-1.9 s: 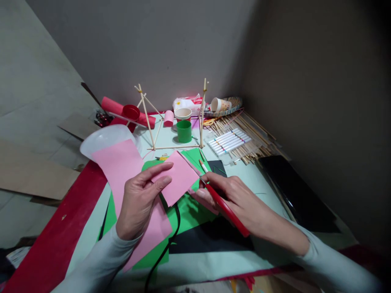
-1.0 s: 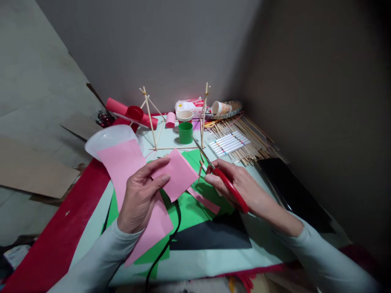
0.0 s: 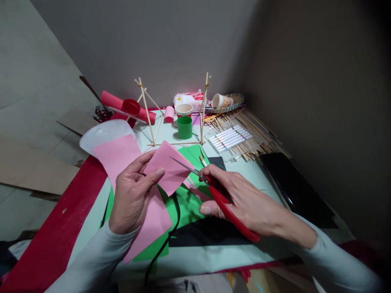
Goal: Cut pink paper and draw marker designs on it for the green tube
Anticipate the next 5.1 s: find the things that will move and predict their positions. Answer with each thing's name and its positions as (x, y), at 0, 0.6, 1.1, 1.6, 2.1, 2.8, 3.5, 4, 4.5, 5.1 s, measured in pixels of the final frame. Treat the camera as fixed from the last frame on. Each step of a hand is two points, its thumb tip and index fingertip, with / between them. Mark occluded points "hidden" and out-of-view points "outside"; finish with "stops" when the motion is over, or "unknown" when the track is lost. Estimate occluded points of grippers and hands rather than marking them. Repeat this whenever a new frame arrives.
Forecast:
red-handled scissors: (211, 186) (212, 186) (212, 186) (212, 187) (211, 186) (210, 186) (213, 188) (220, 173) (224, 171) (231, 167)
small pink paper piece: (167, 167) (167, 167) (168, 168) (168, 169) (169, 170) (175, 174) (182, 183) (174, 184) (143, 216) (174, 181)
left hand: (168, 167)/(159, 149) (168, 167)/(159, 150) (169, 168)/(161, 150) (169, 167)/(162, 151) (170, 169)/(163, 153) (176, 175)/(169, 155) (184, 182)/(182, 165) (171, 171)/(173, 161) (154, 190)/(160, 189) (142, 177)/(146, 179)
right hand: (192, 204)/(200, 186) (194, 203)/(203, 188) (194, 199)/(205, 190) (194, 194)/(210, 193) (195, 192)/(212, 197) (195, 194)/(212, 196) (197, 191)/(214, 201) (224, 168)/(228, 166) (198, 182)/(192, 172) (182, 170)/(185, 176)

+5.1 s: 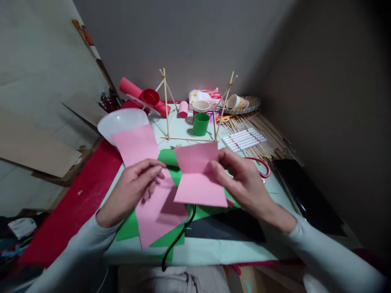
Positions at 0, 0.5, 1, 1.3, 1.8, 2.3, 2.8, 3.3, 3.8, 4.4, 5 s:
small pink paper piece: (199, 174) (213, 153) (214, 158) (202, 169) (197, 176) (194, 176) (191, 174) (195, 177) (180, 187) (178, 153) (180, 152)
green paper tube: (168, 157) (174, 158) (192, 179) (191, 182) (193, 190) (191, 193) (185, 186) (191, 188) (183, 170) (179, 172) (177, 166)
left hand: (165, 167)/(165, 170) (172, 159)/(164, 147) (178, 170)/(176, 143) (179, 172)/(178, 149) (182, 176)/(182, 163) (181, 177)/(177, 172) (178, 166)/(172, 166) (181, 171)/(179, 169) (173, 161)/(168, 159) (170, 161)/(167, 158) (165, 158)/(161, 154)
right hand: (209, 165)/(210, 171) (220, 150)/(220, 143) (224, 154)/(221, 156) (212, 171)/(203, 164) (209, 178)/(198, 168) (210, 176)/(195, 167) (205, 179)/(194, 167) (207, 170)/(193, 167) (204, 176)/(197, 151) (199, 185)/(185, 173) (199, 178)/(196, 157)

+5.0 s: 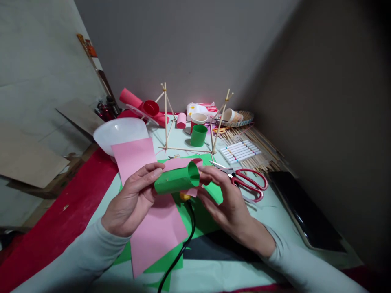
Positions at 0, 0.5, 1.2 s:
small pink paper piece: (180, 164) (182, 164) (179, 191)
right hand: (199, 191)/(198, 169) (199, 189)/(198, 181) (201, 194)/(194, 199)

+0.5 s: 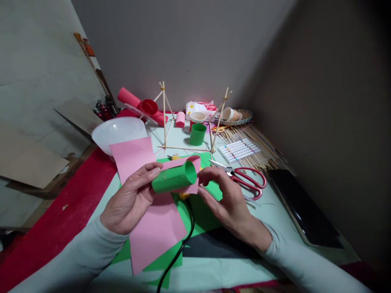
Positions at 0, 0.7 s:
small pink paper piece: (181, 163) (178, 190)
right hand: (198, 188)/(197, 179) (200, 192)/(193, 198)

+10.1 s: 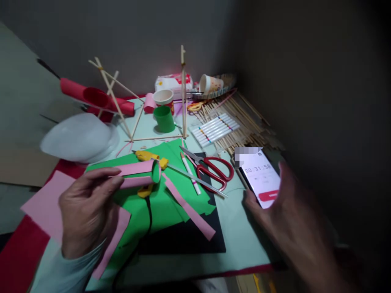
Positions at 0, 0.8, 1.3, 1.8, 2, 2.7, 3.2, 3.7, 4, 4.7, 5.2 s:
small pink paper piece: (136, 171) (76, 191) (96, 165) (88, 174) (83, 175) (103, 184) (104, 187) (102, 189) (98, 187) (80, 175) (69, 180)
green paper tube: (145, 173) (80, 196) (97, 177) (108, 172) (104, 172) (122, 190) (124, 193) (117, 184) (112, 179) (101, 166) (99, 170)
black smartphone: (260, 177) (271, 185) stops
left hand: (126, 177)/(114, 171) (73, 198)/(65, 195) (95, 182)/(91, 179) (89, 186)/(90, 177) (83, 192)/(90, 184) (96, 200)/(103, 191) (99, 202)/(105, 198) (99, 203)/(102, 198) (86, 201)/(96, 195) (81, 189)/(88, 184) (68, 199)/(77, 196)
right hand: (250, 187)/(278, 164) (83, 220)/(78, 187) (107, 182)/(93, 185) (83, 218)/(86, 205) (82, 219)/(82, 207) (122, 172)/(107, 167) (125, 172)/(102, 170) (115, 178)/(93, 177) (120, 174)/(103, 166) (100, 189)/(79, 192) (93, 198)/(57, 210)

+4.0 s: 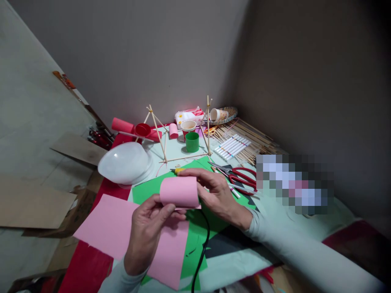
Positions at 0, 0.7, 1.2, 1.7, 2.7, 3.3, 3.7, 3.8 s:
small pink paper piece: (179, 192) (168, 183) (167, 186) (172, 188) (173, 151) (178, 143) (148, 108) (150, 128)
green paper tube: (190, 184) (181, 176) (182, 178) (183, 180) (170, 147) (175, 140) (139, 93) (137, 114)
left hand: (176, 203)/(173, 201) (169, 194)/(165, 192) (164, 202)/(164, 201) (177, 202)/(156, 164) (180, 146)/(179, 144) (183, 138)/(182, 137) (181, 127)/(165, 110) (166, 114)/(149, 106)
right hand: (193, 181)/(181, 176) (187, 191)/(177, 193) (190, 196)/(181, 202) (189, 197)/(178, 203) (213, 163)/(205, 164) (204, 178)/(200, 180) (214, 170)/(207, 171) (213, 172)/(205, 173)

